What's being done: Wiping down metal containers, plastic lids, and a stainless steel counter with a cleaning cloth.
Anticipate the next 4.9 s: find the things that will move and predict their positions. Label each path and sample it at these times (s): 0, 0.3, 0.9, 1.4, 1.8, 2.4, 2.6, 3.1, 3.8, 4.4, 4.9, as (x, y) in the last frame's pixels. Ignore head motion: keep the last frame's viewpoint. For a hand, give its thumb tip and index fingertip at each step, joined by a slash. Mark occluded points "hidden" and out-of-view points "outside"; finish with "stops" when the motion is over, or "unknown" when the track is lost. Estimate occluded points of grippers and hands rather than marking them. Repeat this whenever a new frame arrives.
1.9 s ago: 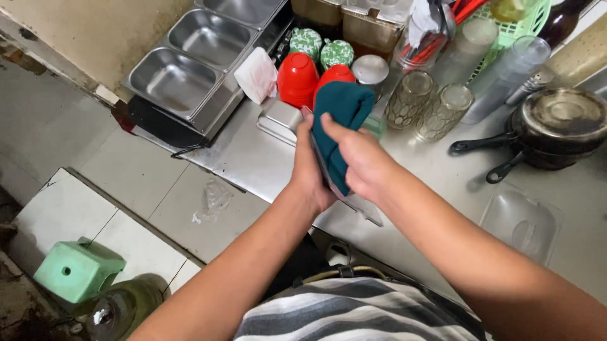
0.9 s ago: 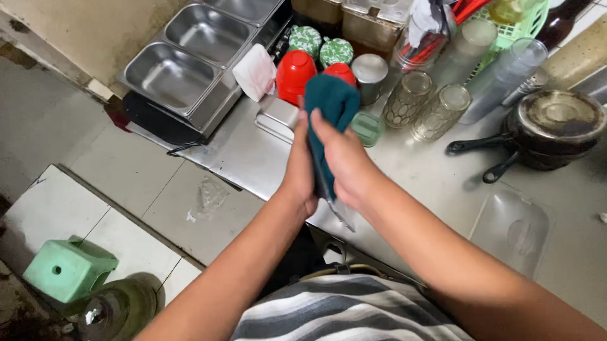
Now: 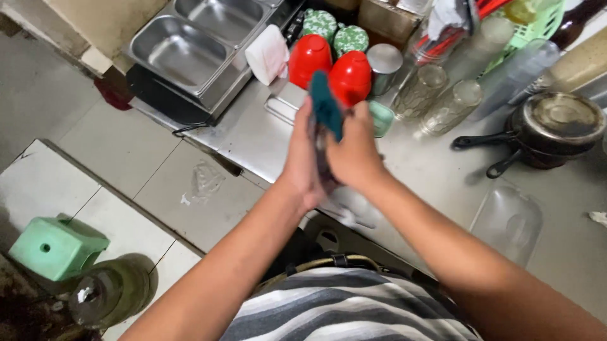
teal cleaning cloth: (326, 106) (304, 127) (304, 100) (261, 113) (287, 90) (257, 119) (270, 74) (288, 70) (279, 125) (274, 149) (283, 89)
clear plastic lid: (322, 161) (299, 134) (291, 141) (249, 122) (276, 123) (239, 117) (263, 119) (273, 122) (257, 101) (263, 106) (278, 127)
left hand: (299, 99)/(350, 112) (282, 91)/(318, 106) (279, 87)/(308, 95) (225, 68)/(276, 75) (252, 67)/(291, 79) (223, 74)/(270, 84) (235, 71)/(279, 78) (241, 59)/(291, 72) (232, 50)/(267, 66) (238, 63)/(271, 72) (264, 90)/(303, 101)
right hand: (329, 130)/(334, 117) (300, 155)/(304, 148) (292, 118)/(288, 125) (260, 129)/(255, 138) (276, 93)/(267, 103) (252, 118)/(249, 126) (263, 80)/(251, 99) (271, 75)/(269, 89) (269, 124)/(273, 124) (267, 118)/(266, 134) (300, 100)/(301, 93)

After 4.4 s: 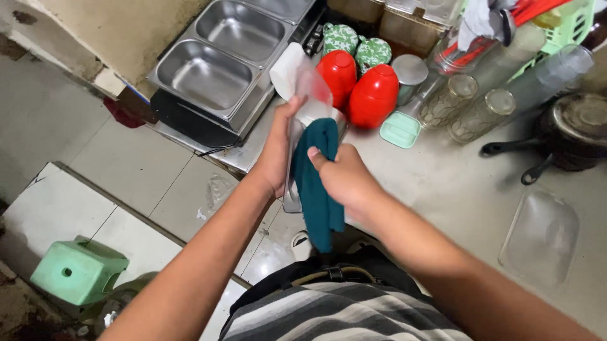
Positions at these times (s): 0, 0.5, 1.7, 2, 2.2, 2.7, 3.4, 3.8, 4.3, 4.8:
teal cleaning cloth: (317, 180) (322, 117) (301, 157) (280, 149) (293, 168) (299, 190) (318, 171) (314, 169) (307, 182) (306, 192)
clear plastic lid: (303, 137) (318, 155) (295, 160) (309, 152) (305, 158) (301, 154) (311, 149) (308, 176) (314, 181) (292, 166)
left hand: (283, 99)/(305, 99) (305, 122)/(338, 125) (246, 124)/(298, 123) (256, 133)/(302, 128) (266, 130)/(313, 128) (260, 125)/(307, 131) (278, 108)/(315, 129) (290, 130)/(331, 148) (287, 135)/(330, 148) (259, 124)/(299, 133)
right hand: (308, 149)/(307, 164) (341, 128)/(340, 120) (327, 172)/(311, 146) (299, 176)/(288, 148) (311, 184)/(300, 151) (304, 207)/(285, 177) (325, 191)/(309, 159) (324, 188)/(313, 171) (311, 188)/(305, 188) (301, 217)/(298, 203)

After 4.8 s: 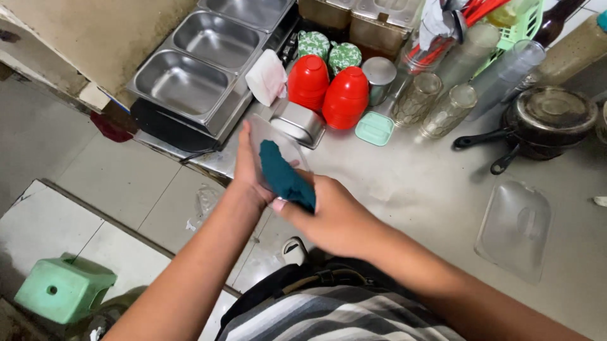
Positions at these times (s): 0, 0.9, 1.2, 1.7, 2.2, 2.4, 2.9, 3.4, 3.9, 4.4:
teal cleaning cloth: (285, 177) (296, 105) (280, 68) (252, 80) (246, 81) (245, 81) (263, 102) (423, 201) (542, 262) (557, 266)
clear plastic lid: (278, 161) (271, 113) (237, 47) (227, 37) (235, 45) (231, 42) stops
left hand: (244, 120)/(284, 129) (234, 99)/(266, 107) (170, 58)/(183, 63) (173, 15)/(184, 23) (186, 28)/(187, 29) (186, 30)/(186, 29) (220, 41)/(220, 47) (379, 143)/(370, 149) (512, 216)/(481, 205) (521, 218)/(493, 226)
right hand: (280, 200)/(279, 189) (295, 136)/(298, 117) (269, 31)/(271, 36) (249, 42)/(260, 46) (239, 52)/(247, 57) (235, 56)/(244, 61) (252, 66)/(260, 86) (424, 165)/(428, 183) (547, 225)/(549, 243) (568, 227)/(557, 246)

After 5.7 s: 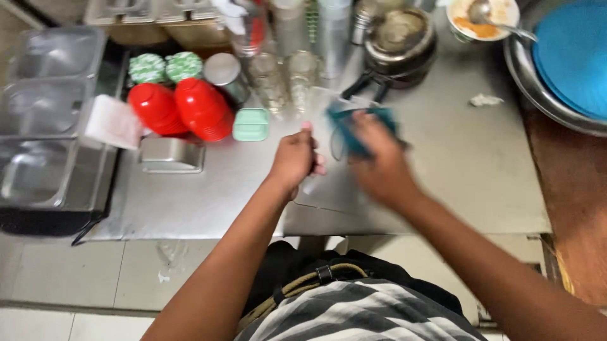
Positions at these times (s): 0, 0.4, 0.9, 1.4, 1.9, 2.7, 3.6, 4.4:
teal cleaning cloth: (356, 129) (224, 156) (153, 242) (139, 216) (172, 160) (174, 156) (154, 215) (260, 211)
clear plastic lid: (334, 153) (241, 169) (186, 192) (202, 201) (206, 215) (174, 217) (159, 203) (235, 203)
left hand: (308, 122)/(320, 147) (194, 163)/(218, 184) (127, 201)/(162, 213) (140, 198)/(173, 210) (134, 207)/(170, 224) (145, 222)/(149, 240) (102, 201)/(136, 208) (174, 215)/(142, 187)
right hand: (356, 152)/(358, 126) (229, 181)/(219, 145) (167, 265)/(131, 225) (151, 235)/(137, 196) (161, 180)/(190, 181) (151, 159)/(167, 164) (140, 233)/(151, 196) (233, 187)/(238, 187)

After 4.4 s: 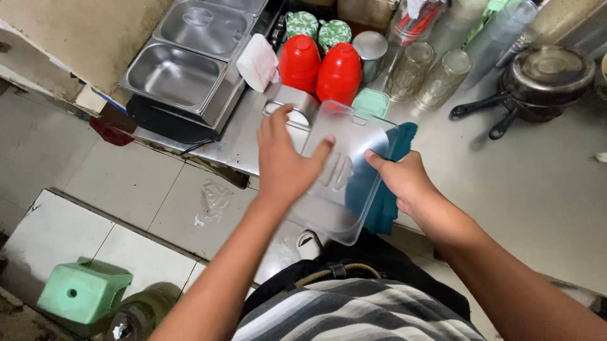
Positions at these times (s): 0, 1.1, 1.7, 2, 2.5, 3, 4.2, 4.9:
teal cleaning cloth: (381, 182) (318, 152) (338, 135) (332, 154) (342, 129) (334, 133) (361, 112) (338, 147)
clear plastic lid: (341, 170) (315, 166) (335, 183) (328, 183) (334, 162) (329, 133) (363, 152) (335, 163)
left hand: (336, 149)/(311, 117) (291, 130)/(328, 146) (316, 131)/(343, 141) (297, 132)/(332, 147) (307, 113)/(346, 122) (302, 100)/(338, 107) (345, 104)/(372, 119) (308, 119)/(350, 132)
right hand: (368, 151)/(368, 153) (321, 169)/(314, 155) (337, 149)/(335, 138) (328, 169)/(324, 141) (333, 149)/(331, 119) (331, 152)/(325, 125) (352, 137)/(349, 130) (344, 144)/(333, 168)

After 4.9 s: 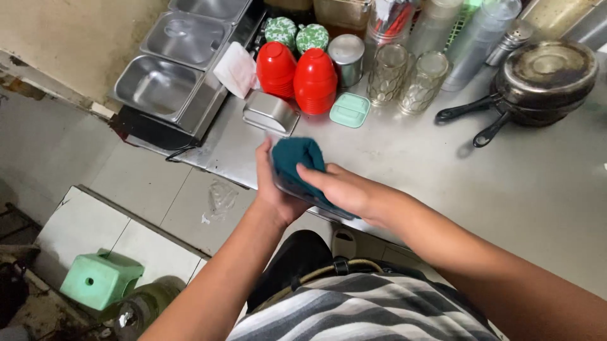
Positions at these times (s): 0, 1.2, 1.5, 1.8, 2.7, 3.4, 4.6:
teal cleaning cloth: (300, 166) (312, 160) (300, 161) (306, 142) (332, 161) (327, 152) (316, 160)
clear plastic lid: (299, 182) (310, 179) (300, 173) (305, 171) (314, 146) (308, 138) (306, 166)
left hand: (270, 139)/(317, 150) (289, 129)/(334, 143) (279, 130)/(321, 143) (281, 123)/(323, 136) (314, 115)/(340, 126) (303, 101)/(336, 111) (280, 107)/(321, 123)
right hand: (303, 165)/(297, 186) (311, 153)/(298, 169) (298, 164)/(297, 161) (303, 143)/(298, 172) (326, 144)/(307, 166) (325, 144)/(317, 161) (330, 182)/(307, 141)

